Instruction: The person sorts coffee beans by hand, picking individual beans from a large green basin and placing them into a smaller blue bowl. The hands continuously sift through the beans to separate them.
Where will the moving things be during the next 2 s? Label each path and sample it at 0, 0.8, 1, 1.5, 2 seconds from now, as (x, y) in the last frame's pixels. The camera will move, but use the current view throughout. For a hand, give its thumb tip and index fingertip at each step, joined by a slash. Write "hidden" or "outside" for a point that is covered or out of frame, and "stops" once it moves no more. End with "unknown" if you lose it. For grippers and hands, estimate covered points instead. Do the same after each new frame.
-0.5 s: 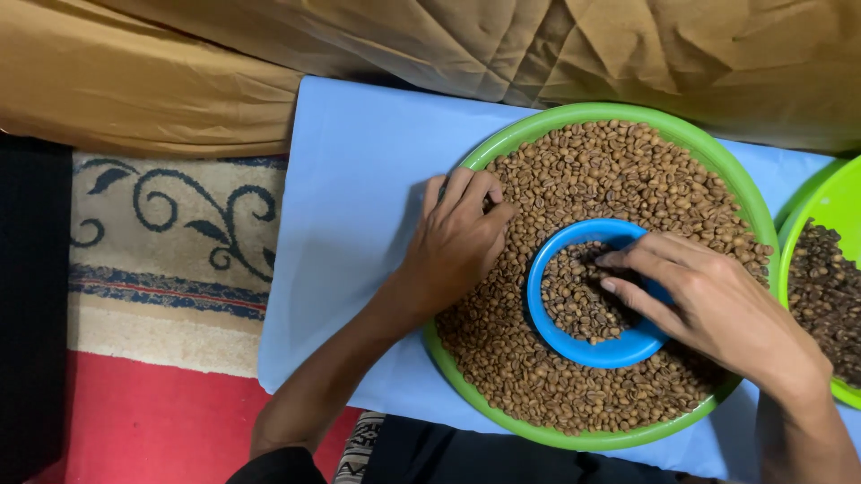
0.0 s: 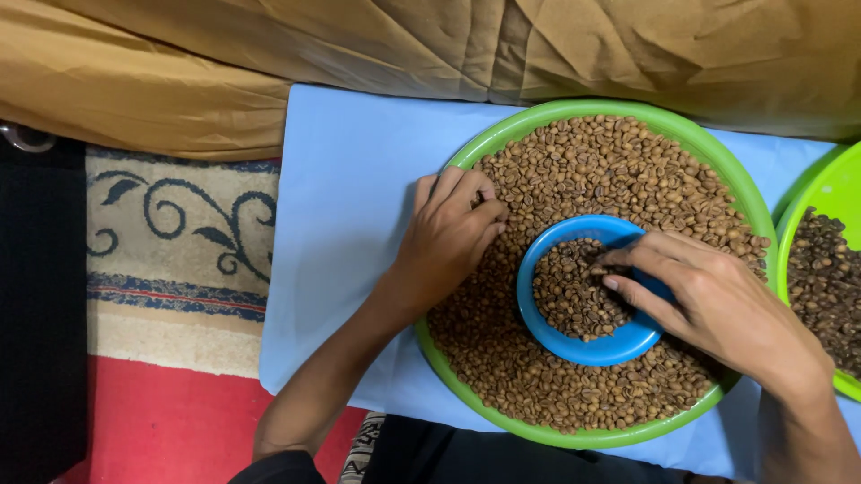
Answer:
brown coffee bean: hidden hidden hidden (504, 221) (552, 278)
left hand: (502, 225)/(498, 221) (499, 267)/(488, 248) (470, 266)/(459, 248) (453, 264)/(447, 248) (444, 279)/(446, 281)
right hand: (612, 294)/(600, 267) (559, 254)/(561, 234) (514, 243)/(511, 215) (538, 213)/(517, 211) (568, 304)/(571, 284)

